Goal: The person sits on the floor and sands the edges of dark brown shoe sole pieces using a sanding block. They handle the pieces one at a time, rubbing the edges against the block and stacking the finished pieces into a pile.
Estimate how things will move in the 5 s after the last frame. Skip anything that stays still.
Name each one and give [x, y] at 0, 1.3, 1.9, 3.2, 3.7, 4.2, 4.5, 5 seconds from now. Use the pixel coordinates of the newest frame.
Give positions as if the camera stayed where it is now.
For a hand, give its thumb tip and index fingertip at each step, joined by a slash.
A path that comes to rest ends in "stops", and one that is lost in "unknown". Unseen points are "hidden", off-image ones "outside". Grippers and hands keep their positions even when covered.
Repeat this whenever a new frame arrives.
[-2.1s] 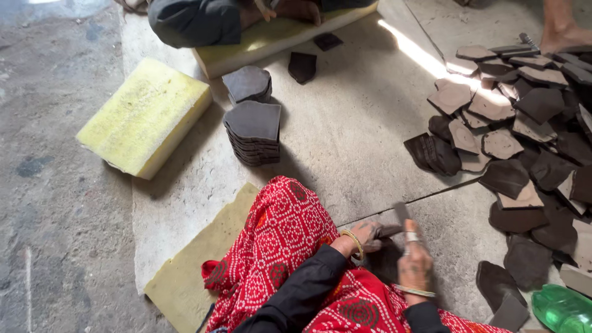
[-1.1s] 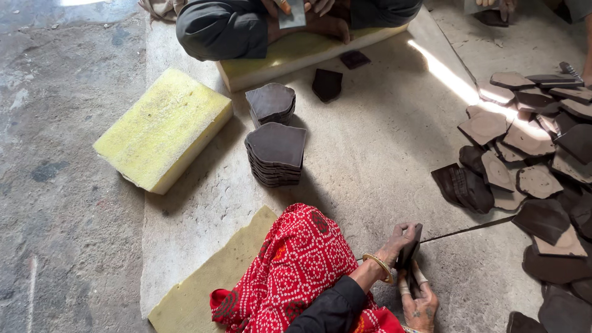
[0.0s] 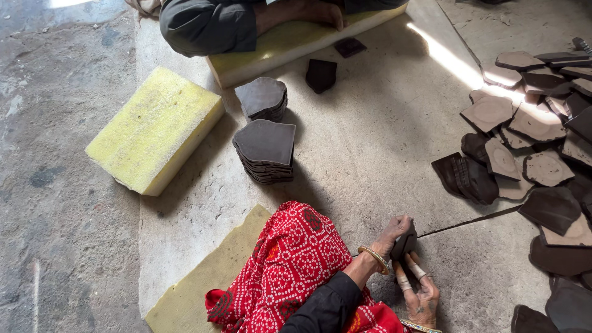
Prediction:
dark brown sole piece: [407, 240] [396, 243] [393, 243] [398, 242] [395, 241] [400, 243] [397, 244] [395, 243]
flat rectangular sanding block: [400, 248] [388, 238] [379, 232] [387, 218] [380, 234] [391, 232] [393, 242] [386, 239]
left hand: [408, 215]/[412, 226] [368, 206]/[403, 216] [358, 207]/[395, 214] [352, 206]/[382, 216] [351, 205]/[387, 213] stops
right hand: [398, 272]/[405, 259] [384, 258]/[389, 235] [372, 250]/[384, 223] [367, 244]/[377, 223] [364, 254]/[381, 229] [376, 253]/[394, 232] [372, 259]/[395, 238] [370, 263]/[389, 238]

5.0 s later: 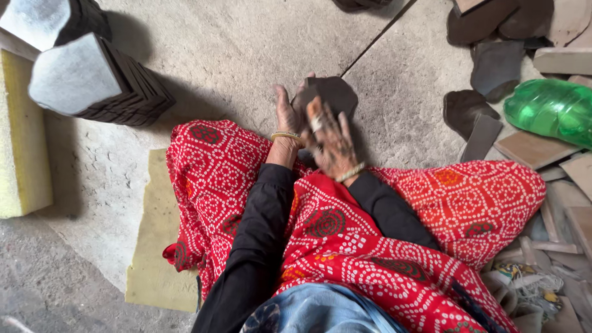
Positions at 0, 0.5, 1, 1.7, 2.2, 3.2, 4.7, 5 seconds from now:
flat rectangular sanding block: [313, 104] [346, 104] [343, 105] [350, 100] [322, 93] [335, 113] [338, 85] [344, 78]
left hand: [270, 87]/[313, 75] [271, 87]/[314, 77] [272, 88]/[314, 79] [299, 86]/[314, 80] [295, 94]/[310, 90] [306, 88]/[314, 91] [300, 93]/[313, 91] [289, 94]/[316, 92]
right hand: [307, 135]/[317, 100] [318, 126]/[341, 101] [319, 128]/[338, 98] [323, 118]/[349, 97] [308, 119]/[325, 87] [320, 134]/[340, 105] [318, 124]/[331, 91] [322, 113]/[337, 79]

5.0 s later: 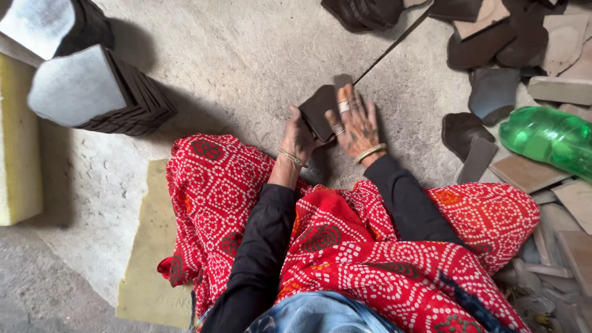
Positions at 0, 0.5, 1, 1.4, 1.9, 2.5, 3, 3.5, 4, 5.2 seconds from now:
dark brown sole piece: [323, 111] [323, 107] [330, 112] [326, 124] [335, 110] [328, 125] [349, 128] [344, 134] [335, 130] [343, 128]
flat rectangular sanding block: [345, 93] [352, 89] [362, 105] [335, 122] [319, 119] [350, 118] [354, 111] [342, 119] [344, 100] [353, 95]
left hand: [290, 106]/[316, 105] [312, 109]/[311, 103] [321, 126]/[322, 111] [323, 145]/[322, 115] [327, 139]/[324, 127] [325, 146]/[328, 113] [352, 140]/[344, 124] [350, 145]/[341, 119] [329, 151]/[330, 124] [334, 153]/[332, 130]
right hand: [322, 126]/[338, 94] [341, 107]/[356, 82] [373, 110]/[377, 98] [335, 128]/[348, 109] [321, 123]/[337, 110] [350, 121]/[358, 110] [348, 118]/[358, 110] [341, 117]/[353, 106] [335, 116]/[350, 106] [347, 104]/[362, 97]

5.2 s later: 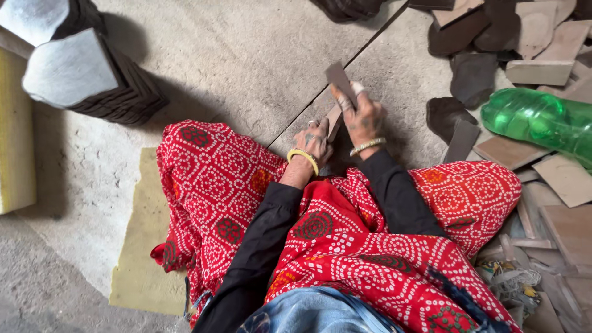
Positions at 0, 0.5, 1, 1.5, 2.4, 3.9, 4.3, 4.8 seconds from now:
dark brown sole piece: [333, 120] [328, 128] [326, 129] [331, 123] [326, 126] [324, 133] [329, 127] [329, 132]
flat rectangular sanding block: [341, 86] [332, 102] [328, 102] [341, 86] [338, 125] [321, 102] [329, 97] [332, 96]
left hand: [325, 146]/[323, 123] [328, 147]/[323, 123] [326, 148]/[320, 124] [325, 145]/[322, 128] [323, 154]/[315, 123] [323, 149]/[322, 124] [325, 146]/[324, 115] [333, 150]/[334, 118]
right hand: [336, 94]/[350, 88] [331, 106]/[341, 100] [326, 109]/[334, 103] [335, 92]/[348, 86] [345, 120]/[347, 106] [324, 103]/[329, 106] [332, 90]/[332, 96] [333, 99]/[333, 95]

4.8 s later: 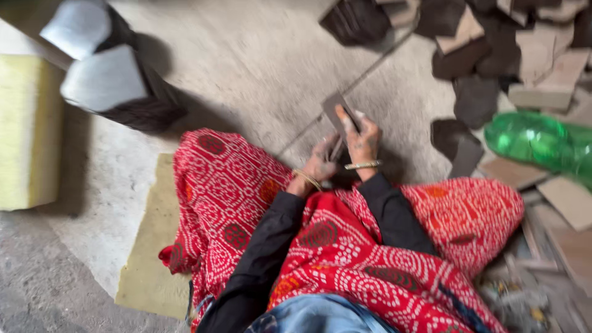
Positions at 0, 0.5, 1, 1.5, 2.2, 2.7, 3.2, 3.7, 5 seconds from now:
dark brown sole piece: [336, 148] [332, 154] [333, 152] [343, 149] [348, 146] [333, 151] [331, 150] [326, 153] [330, 148]
flat rectangular sanding block: [339, 114] [331, 125] [342, 123] [351, 116] [354, 116] [329, 121] [325, 120] [322, 124] [337, 114]
left hand: [339, 166]/[342, 135] [335, 169]/[343, 142] [333, 171]/[341, 134] [342, 165]/[345, 132] [344, 163]/[350, 129] [341, 159]/[331, 134] [332, 158]/[329, 138] [323, 165]/[327, 143] [324, 164]/[328, 137]
right hand: [341, 116]/[341, 113] [335, 126]/[343, 122] [347, 126]/[349, 121] [346, 122]/[355, 124] [352, 115]/[353, 118] [334, 125]/[340, 127] [327, 115]/[330, 129] [326, 118]/[329, 128] [338, 118]/[347, 112]

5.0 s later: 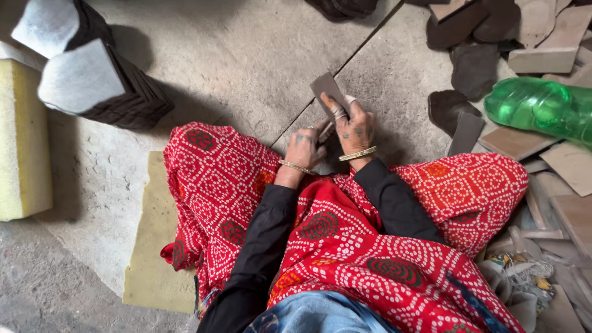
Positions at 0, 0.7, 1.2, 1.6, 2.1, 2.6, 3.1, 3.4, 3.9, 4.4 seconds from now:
dark brown sole piece: [327, 131] [324, 143] [339, 132] [339, 131] [334, 132] [325, 135] [327, 145] [325, 142] [323, 138] [325, 144]
flat rectangular sanding block: [330, 96] [322, 115] [332, 104] [333, 102] [337, 99] [326, 99] [317, 112] [311, 114] [316, 109] [321, 108]
left hand: [321, 148]/[324, 120] [326, 145]/[318, 134] [347, 136]/[337, 121] [339, 139]/[336, 119] [330, 147]/[331, 120] [324, 149]/[328, 119] [328, 155]/[329, 133] [325, 151]/[324, 141] [324, 150]/[321, 123] [323, 155]/[323, 125]
right hand: [332, 100]/[341, 93] [335, 115]/[337, 112] [336, 104]/[341, 100] [337, 103]/[339, 101] [336, 103]/[344, 93] [327, 100]/[330, 96] [326, 105]/[328, 111] [319, 110]/[320, 111] [318, 105]/[318, 110] [326, 108]/[334, 102]

